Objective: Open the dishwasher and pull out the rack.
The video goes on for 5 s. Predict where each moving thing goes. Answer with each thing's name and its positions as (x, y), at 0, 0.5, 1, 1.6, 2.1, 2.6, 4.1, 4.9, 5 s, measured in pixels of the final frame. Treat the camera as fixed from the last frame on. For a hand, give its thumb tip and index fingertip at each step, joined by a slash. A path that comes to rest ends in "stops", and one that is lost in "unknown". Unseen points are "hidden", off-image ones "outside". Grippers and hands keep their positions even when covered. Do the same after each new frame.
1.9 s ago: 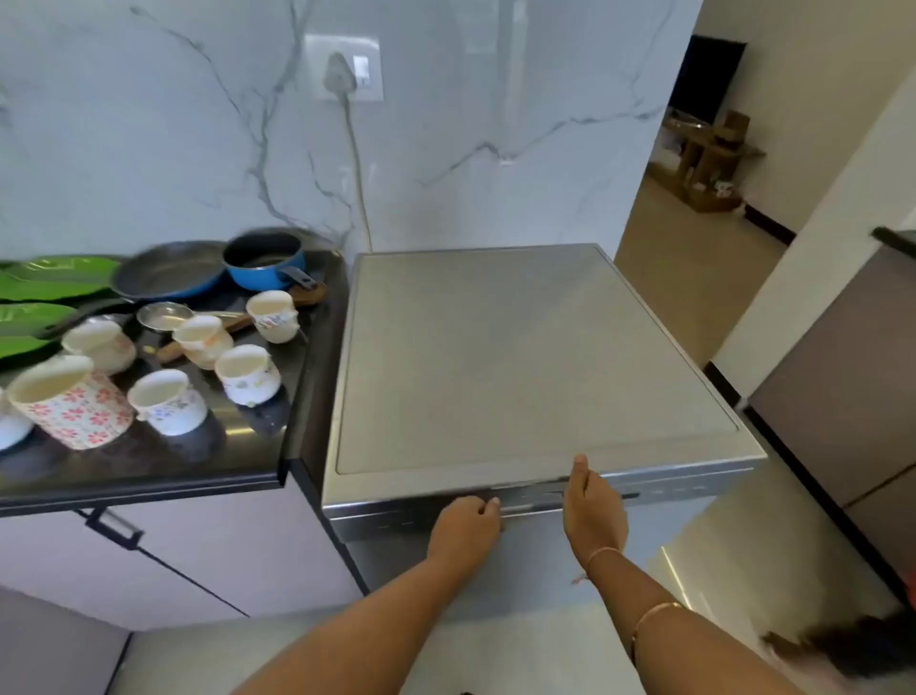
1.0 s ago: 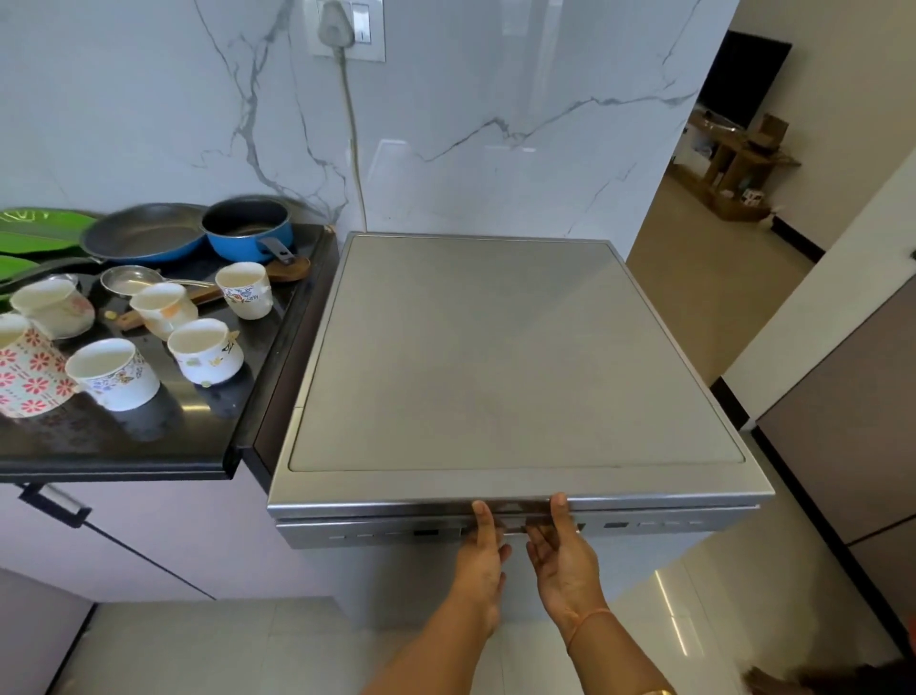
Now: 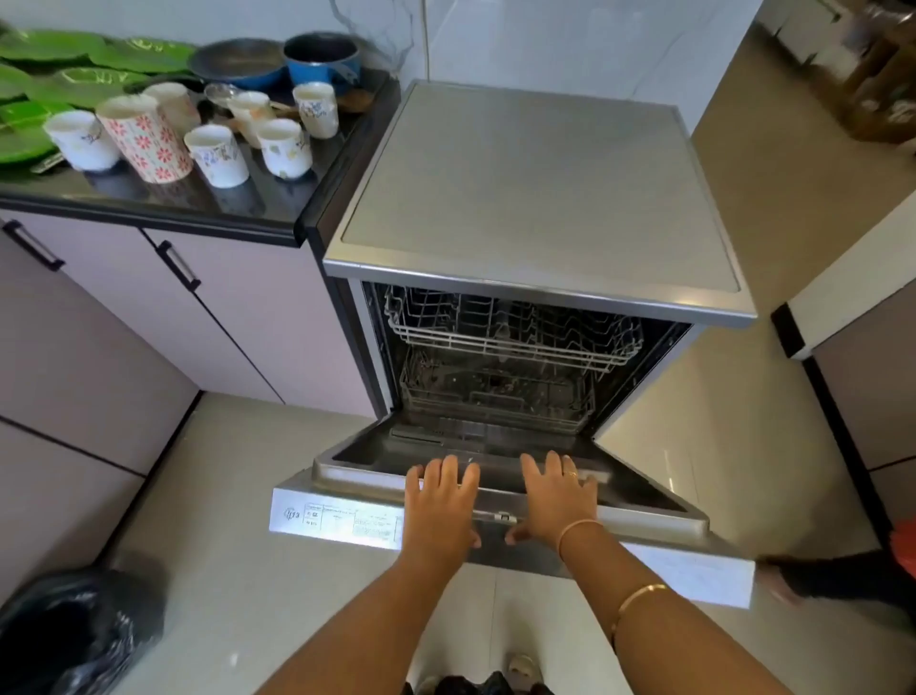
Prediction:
dishwasher door: (504, 487) (471, 544) (479, 551) (475, 546) (477, 559) stops
upper wire dishwasher rack: (512, 324) (512, 324) (512, 324) (512, 324) (512, 324) (517, 312) (510, 378) (500, 463) (497, 464)
left hand: (485, 528)/(472, 461) (471, 676)/(446, 639) outside (456, 686)/(456, 670) (477, 466)/(479, 427) (492, 359)/(496, 323) (487, 481)/(485, 450) (479, 621)/(452, 622) (478, 626)/(456, 622)
right hand: (507, 532)/(528, 454) (487, 647)/(508, 635) (495, 687)/(493, 686) (489, 667)/(487, 657) (517, 482)/(515, 442) (530, 383)/(534, 335) (532, 516)/(528, 459) (510, 623)/(527, 620) (508, 622)/(526, 620)

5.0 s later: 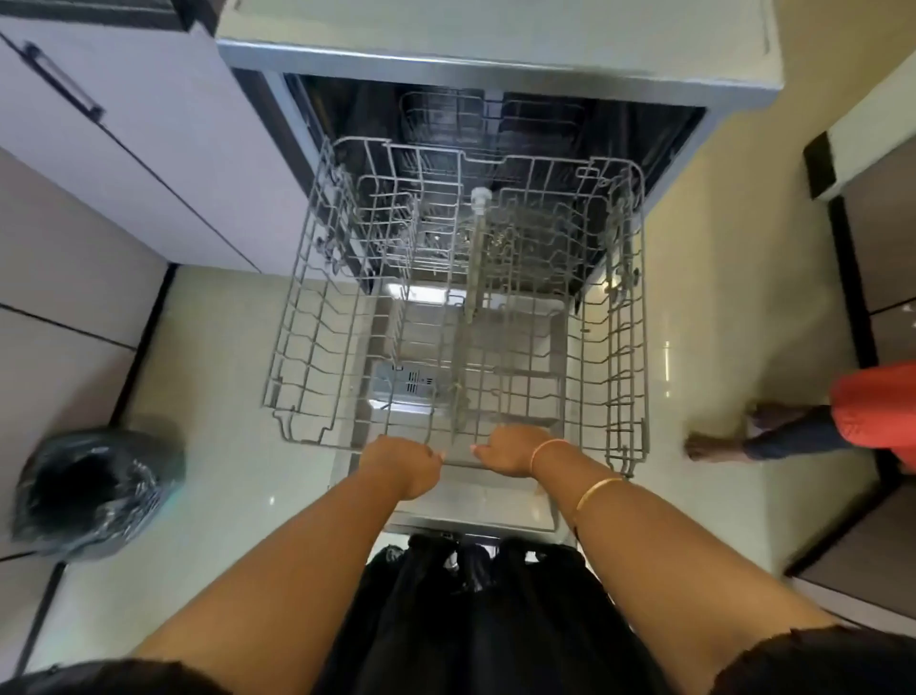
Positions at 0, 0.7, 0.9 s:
left hand: (441, 449)/(424, 449) (299, 371)/(293, 329) (146, 327)/(148, 282)
right hand: (471, 445)/(492, 445) (344, 351)/(353, 347) (224, 302)/(243, 298)

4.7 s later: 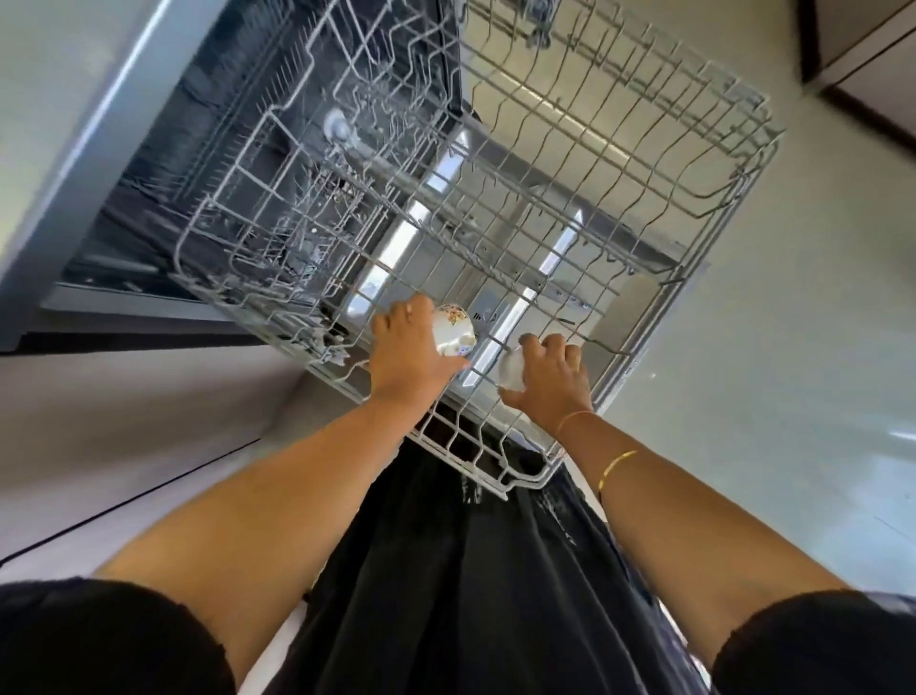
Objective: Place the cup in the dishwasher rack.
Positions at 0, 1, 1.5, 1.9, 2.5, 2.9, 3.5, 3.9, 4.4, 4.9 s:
small white cup with blue and gold pattern: (451, 330) hidden hidden hidden hidden hidden hidden hidden hidden (480, 322)
small white cup with orange pattern: outside outside outside outside outside outside outside outside outside (195, 287)
small white cup with colorful floral band: outside outside outside outside outside outside outside outside outside (382, 243)
left hand: (470, 361)/(428, 311) (473, 363)/(501, 285) (404, 289)/(398, 213) (5, 267)/outside outside outside outside outside outside (229, 318)/(131, 276)
right hand: (500, 391)/(528, 344) (490, 368)/(529, 334) (443, 313)/(449, 271) (172, 232)/(136, 174) outside outside outside outside outside (316, 283)/(397, 189)

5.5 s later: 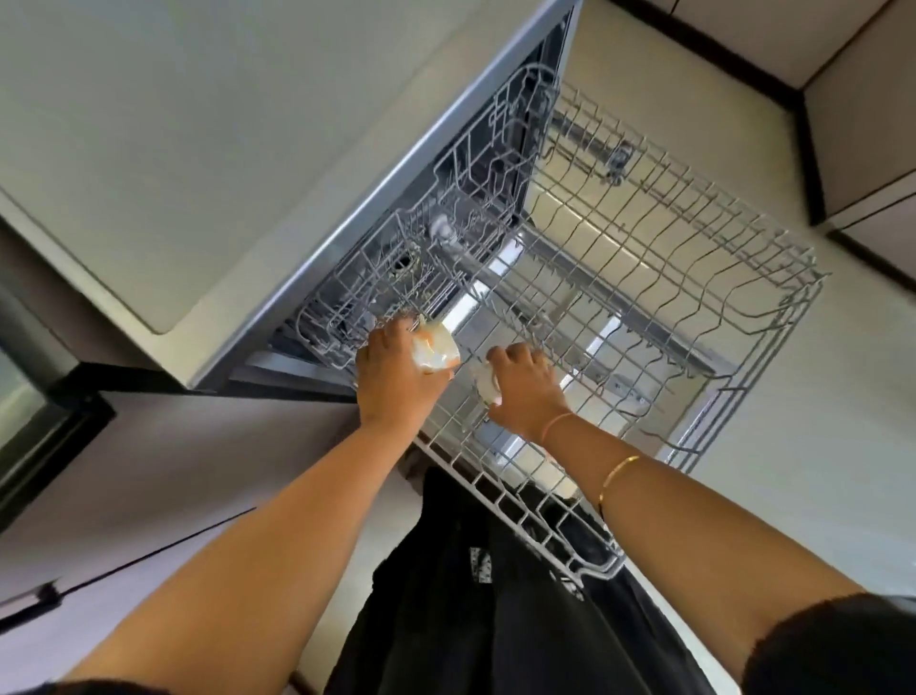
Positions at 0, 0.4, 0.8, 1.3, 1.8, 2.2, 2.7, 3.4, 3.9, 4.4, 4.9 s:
small white cup with orange pattern: (432, 347) (434, 346) (450, 346) (445, 342) (438, 338) (439, 340) (442, 338) (447, 337) stops
small white cup with colorful floral band: (490, 383) (491, 376) (502, 370) (491, 368) stops
left hand: (455, 366)/(411, 322) (445, 369)/(410, 330) (459, 361)/(431, 320) (457, 357)/(431, 318) (447, 353)/(423, 313) (447, 356)/(424, 315) (451, 357)/(424, 313) (452, 359)/(467, 291) (442, 357)/(433, 296) (229, 341)/(213, 276) outside
right hand: (491, 408)/(493, 356) (488, 396)/(492, 344) (494, 393)/(500, 341) (479, 391)/(501, 340) (472, 383)/(499, 345) (465, 377)/(486, 328) (489, 401)/(493, 322) (473, 398)/(490, 320) (481, 363)/(490, 301) (311, 312)/(280, 263) outside

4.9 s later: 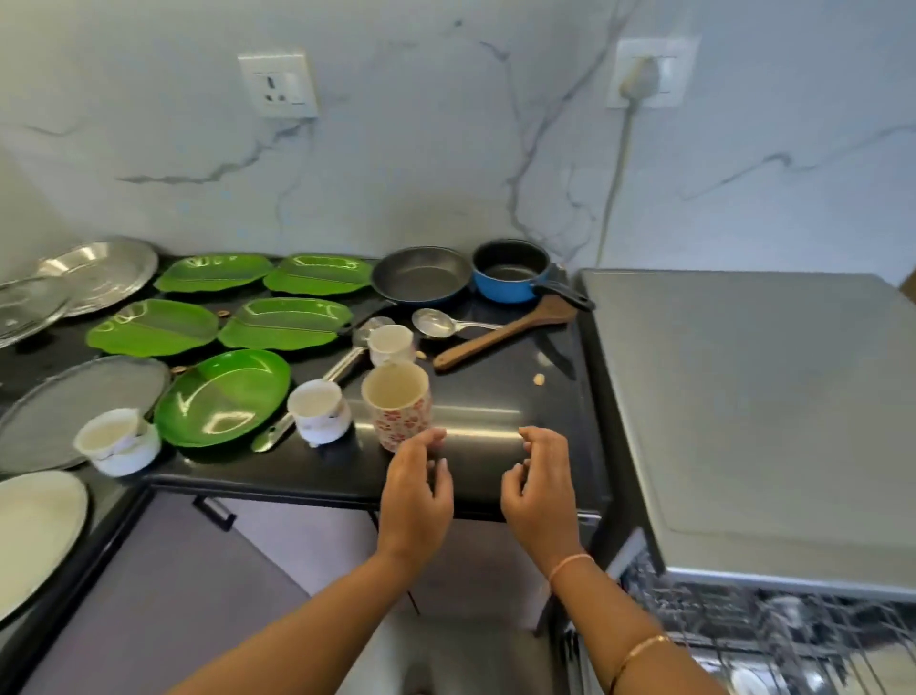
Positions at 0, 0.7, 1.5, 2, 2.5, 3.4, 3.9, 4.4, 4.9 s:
small white patterned cup: (319, 411) (319, 406) (544, 535) outside (746, 650) (729, 609) (727, 621) stops
large mug with red flowers: (398, 404) (401, 400) (633, 576) outside (821, 688) (820, 650) (836, 670) (845, 692) outside
left hand: (444, 460)/(445, 432) (348, 418)/(291, 393) (580, 581)/(532, 503) outside/(763, 667) outside/(732, 607) (731, 637)/(735, 595) (709, 630)/(734, 594) (719, 632)/(727, 589) (738, 649)/(767, 590)
right hand: (519, 469)/(516, 434) (367, 428)/(424, 370) (596, 605)/(667, 548) outside (822, 675)/(845, 694) (828, 653)/(848, 670) (851, 674)/outside outside outside

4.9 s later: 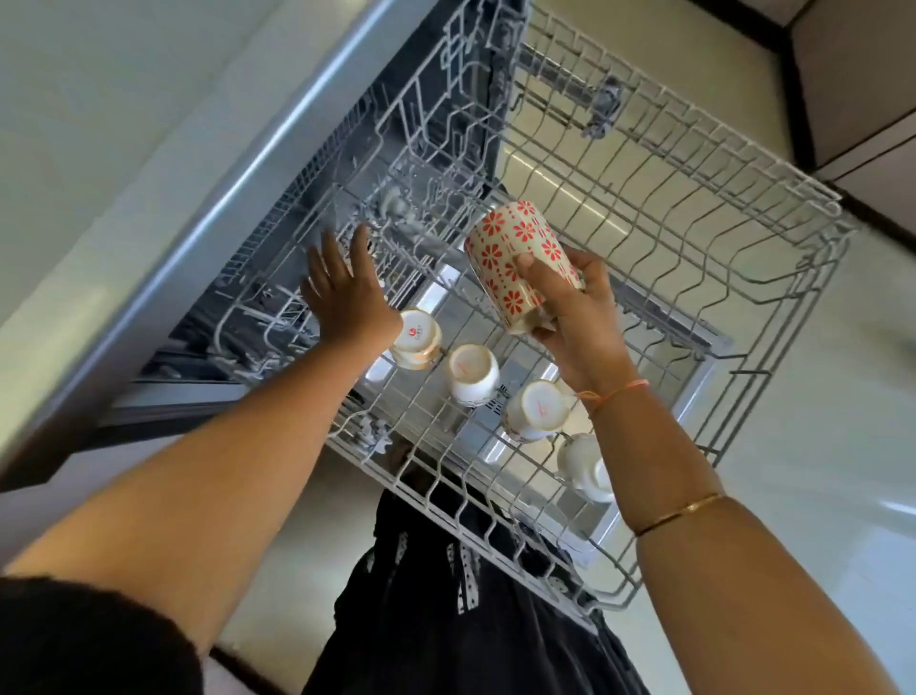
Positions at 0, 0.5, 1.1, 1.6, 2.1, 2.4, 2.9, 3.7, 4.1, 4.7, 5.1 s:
large mug with red flowers: (521, 264) (645, 372) (612, 382) (610, 369) (613, 373) (613, 373) (613, 373) hidden hidden hidden hidden
left hand: (380, 305)/(350, 220) (468, 329)/(447, 271) (478, 349)/(464, 297) (472, 354)/(457, 304) (468, 354)/(456, 307) (472, 365)/(460, 321) (304, 475)/(299, 398) unknown
right hand: (516, 263)/(551, 258) (635, 377)/(688, 333) (593, 390)/(639, 352) (578, 391)/(641, 321) (565, 384)/(638, 331) (581, 361)/(637, 333) (302, 413)/(339, 321) unknown

